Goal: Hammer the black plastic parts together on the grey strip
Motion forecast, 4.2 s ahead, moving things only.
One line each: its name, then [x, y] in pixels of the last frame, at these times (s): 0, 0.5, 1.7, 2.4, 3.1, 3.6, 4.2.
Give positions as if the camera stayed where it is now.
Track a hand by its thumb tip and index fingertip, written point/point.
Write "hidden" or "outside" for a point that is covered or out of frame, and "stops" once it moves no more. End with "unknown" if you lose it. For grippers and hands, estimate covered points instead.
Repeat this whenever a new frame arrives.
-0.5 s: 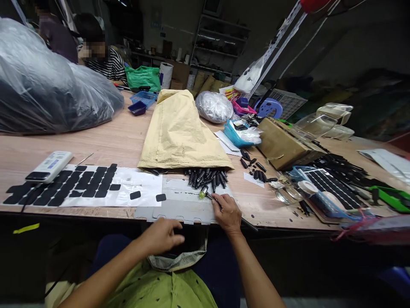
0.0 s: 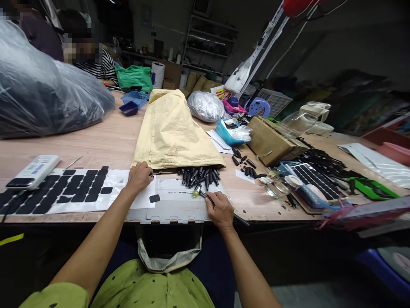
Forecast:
small hammer with yellow tip and black handle: [219, 206] [219, 207] [198, 209] [219, 205] stops
black tapered plastic part: [150, 174] [183, 194] [179, 194] [180, 201] hidden hidden hidden
black tapered plastic part: hidden hidden hidden hidden [180, 178] [180, 181] [182, 197]
left hand: [150, 176]/[152, 176] [188, 196]/[186, 193] [179, 197]/[181, 195] [179, 204]/[180, 201] [183, 181]/[182, 184] [177, 187]/[177, 188] [182, 199]/[181, 198]
right hand: [209, 198]/[206, 193] [209, 198]/[206, 194] [194, 204]/[190, 196] [207, 198]/[203, 195] stops

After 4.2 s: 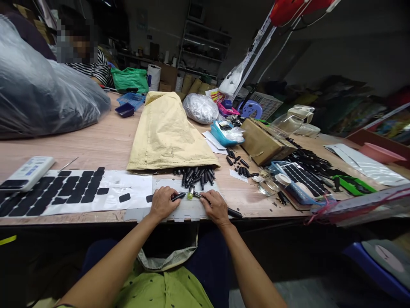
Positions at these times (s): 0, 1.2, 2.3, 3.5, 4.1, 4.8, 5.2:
black tapered plastic part: hidden hidden hidden hidden [168, 179] [176, 197] [176, 196]

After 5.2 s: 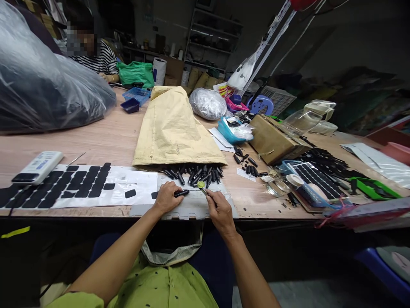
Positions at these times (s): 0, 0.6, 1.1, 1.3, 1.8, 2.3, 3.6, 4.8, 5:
small hammer with yellow tip and black handle: [216, 205] [208, 210] [219, 210] [219, 208] [220, 207] [219, 207] [208, 212] [225, 214] [223, 206]
black tapered plastic part: [181, 193] [181, 193] [182, 196] [184, 203] hidden hidden hidden hidden hidden
black tapered plastic part: [168, 175] [168, 175] [168, 175] [168, 175] [168, 175] [170, 175] [183, 195] [183, 201] [183, 202]
left hand: [182, 196]/[183, 193] [182, 196]/[183, 193] [181, 198]/[182, 196] [182, 205]/[184, 202] [186, 226]/[189, 219] [166, 176]/[168, 173] [182, 199]/[182, 195] [181, 204]/[181, 201] [180, 206]/[181, 202]
right hand: [209, 197]/[204, 190] [200, 201]/[194, 192] [208, 199]/[204, 194] [208, 199]/[204, 194] [208, 199]/[205, 194] [208, 199]/[205, 194] [201, 203]/[198, 195] [214, 202]/[211, 198] [212, 197]/[208, 194]

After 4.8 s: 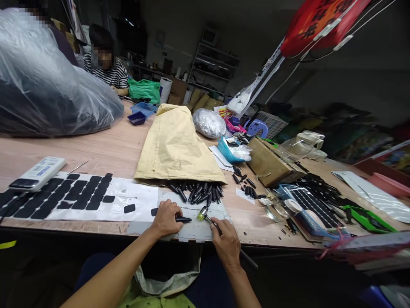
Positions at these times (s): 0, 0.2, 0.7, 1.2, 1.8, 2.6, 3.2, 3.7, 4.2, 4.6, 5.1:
small hammer with yellow tip and black handle: [225, 237] [223, 228] [222, 225] [222, 225] [222, 224] [222, 225] [221, 223] [222, 231] [206, 236] [205, 235] [222, 223]
black tapered plastic part: [183, 220] [183, 221] [181, 257] hidden hidden hidden hidden hidden hidden hidden hidden
black tapered plastic part: hidden hidden hidden hidden [175, 187] [181, 200] [180, 212] [181, 213] [180, 212] [179, 211] [182, 231]
left hand: [180, 223]/[180, 220] [179, 225]/[181, 221] [174, 258]/[180, 255] [174, 265]/[181, 256] [182, 235]/[186, 232] [181, 200]/[182, 200] [179, 216]/[182, 210] [180, 215]/[181, 211] [180, 214]/[182, 213] [180, 214]/[182, 213] [179, 234]/[184, 232]
right hand: [214, 223]/[211, 219] [212, 218]/[208, 214] [211, 214]/[209, 213] [211, 215]/[209, 213] [211, 215]/[209, 214] [211, 214]/[209, 214] [211, 217]/[210, 213] [214, 223]/[213, 222] [205, 231]/[199, 219] [204, 231]/[198, 220] [213, 218]/[208, 212]

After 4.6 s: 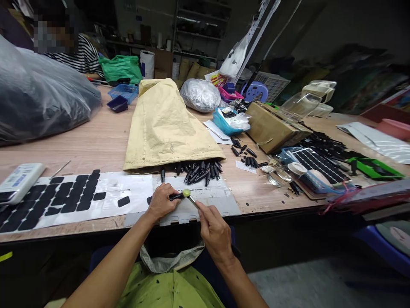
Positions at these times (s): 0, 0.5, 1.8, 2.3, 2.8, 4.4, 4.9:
small hammer with yellow tip and black handle: [205, 215] [222, 199] [223, 199] [217, 215] [220, 209] [224, 196] [224, 196]
black tapered plastic part: [177, 196] [181, 214] hidden hidden hidden hidden hidden
black tapered plastic part: [163, 175] [163, 175] [181, 195] [180, 195] [183, 194] hidden [180, 218]
left hand: [178, 198]/[180, 197] [179, 218]/[183, 215] [182, 197]/[183, 194] [182, 197]/[184, 195] [181, 197]/[184, 193] [179, 239]/[182, 234] [184, 220]/[187, 219]
right hand: [203, 212]/[196, 201] [213, 196]/[208, 191] [214, 196]/[208, 191] [209, 206]/[203, 197] [213, 203]/[207, 194] unknown

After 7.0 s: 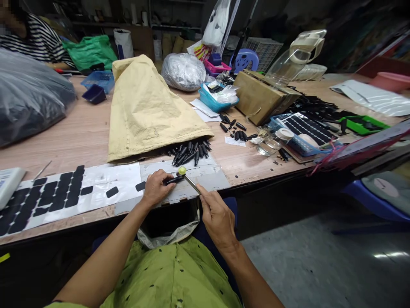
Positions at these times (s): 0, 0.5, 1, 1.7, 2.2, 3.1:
small hammer with yellow tip and black handle: [201, 195] [194, 197] [234, 185] [225, 176] [223, 174] [224, 173]
black tapered plastic part: [174, 180] [175, 179] [175, 183] [169, 203] hidden hidden
black tapered plastic part: hidden hidden hidden hidden [150, 153] [156, 164]
left hand: [173, 183]/[174, 179] [173, 183]/[172, 175] [174, 187]/[174, 183] [177, 207]/[176, 201] [154, 153]/[151, 157] [156, 171]/[155, 172]
right hand: [204, 197]/[197, 185] [199, 200]/[191, 188] [235, 186]/[232, 178] [222, 173]/[221, 166] stops

